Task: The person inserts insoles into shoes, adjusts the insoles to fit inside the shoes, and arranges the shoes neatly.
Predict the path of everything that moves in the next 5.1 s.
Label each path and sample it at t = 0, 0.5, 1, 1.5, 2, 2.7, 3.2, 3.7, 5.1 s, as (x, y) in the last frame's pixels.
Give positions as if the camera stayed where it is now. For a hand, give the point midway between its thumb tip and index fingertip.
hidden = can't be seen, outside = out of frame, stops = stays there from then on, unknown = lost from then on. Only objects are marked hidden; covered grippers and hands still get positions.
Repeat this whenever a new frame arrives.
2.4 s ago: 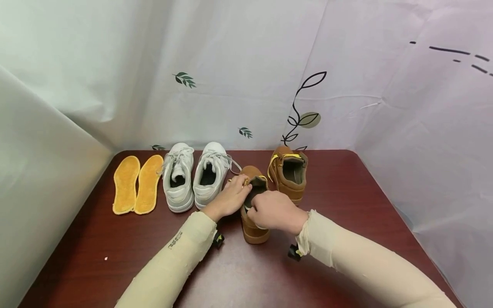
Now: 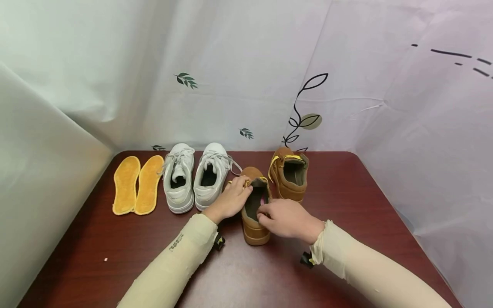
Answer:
left hand: (248, 185) (248, 185) (249, 184) (248, 184) (249, 185) (249, 185) (250, 186) (251, 187) (237, 205)
right hand: (255, 220) (249, 226) (251, 233) (253, 234) (249, 231) (252, 239) (250, 241) (250, 246) (252, 253)

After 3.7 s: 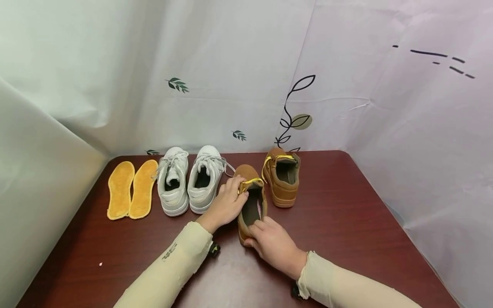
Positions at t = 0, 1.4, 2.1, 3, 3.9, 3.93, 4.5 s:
brown shoe with yellow laces: (251, 204) (250, 201) (252, 196) (279, 178) (308, 172) (308, 172) (319, 167)
left hand: (244, 187) (231, 205) (232, 199) (259, 188) (289, 207) (290, 207) (296, 216)
right hand: (244, 244) (246, 251) (253, 238) (282, 220) (307, 212) (308, 211) (317, 204)

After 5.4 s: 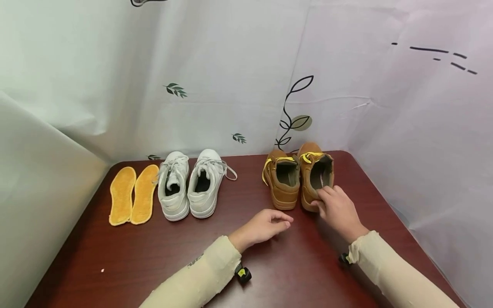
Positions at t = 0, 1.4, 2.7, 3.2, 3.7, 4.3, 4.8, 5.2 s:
left hand: (289, 227) (260, 227) (230, 216) (218, 217) (203, 214) (196, 214) (190, 216) (184, 203)
right hand: (314, 202) (305, 195) (257, 210) (241, 212) (217, 209) (196, 201) (194, 208) (194, 215)

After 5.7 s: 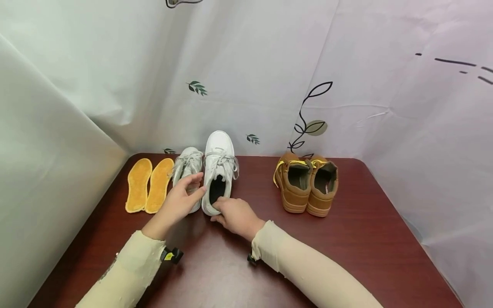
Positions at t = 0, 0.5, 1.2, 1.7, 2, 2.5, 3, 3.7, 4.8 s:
white sneaker: (219, 173) (214, 176) (215, 178) (231, 184) (242, 190) (250, 194) stops
left hand: (199, 182) (200, 179) (202, 180) (218, 183) (229, 186) (237, 186) stops
right hand: (208, 220) (215, 227) (220, 227) (233, 234) (241, 237) (248, 234) (247, 228) (250, 194) (249, 180)

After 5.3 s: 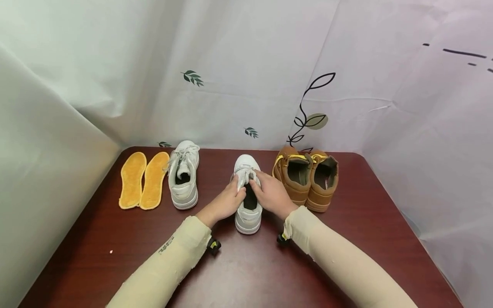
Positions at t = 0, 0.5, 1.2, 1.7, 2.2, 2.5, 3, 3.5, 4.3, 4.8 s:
yellow fleece insole: (154, 181) (154, 181) (154, 181) (154, 181) (154, 181) (155, 180) (154, 187) (152, 196) (156, 201) (151, 201)
left hand: (237, 181) (236, 181) (234, 192) (198, 192) (157, 178) (157, 188) (154, 204) (149, 184) (155, 199) (148, 199)

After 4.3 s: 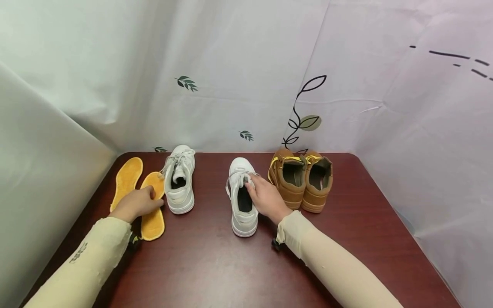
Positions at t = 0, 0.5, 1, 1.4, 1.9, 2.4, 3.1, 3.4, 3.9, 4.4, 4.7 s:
yellow fleece insole: (153, 205) (147, 205) (143, 201) (159, 202) (193, 223) (230, 229) (244, 213) (247, 207) (249, 208) (246, 216) (249, 215)
left hand: (151, 204) (144, 203) (138, 196) (153, 199) (191, 219) (225, 226) (241, 214) (244, 207) stops

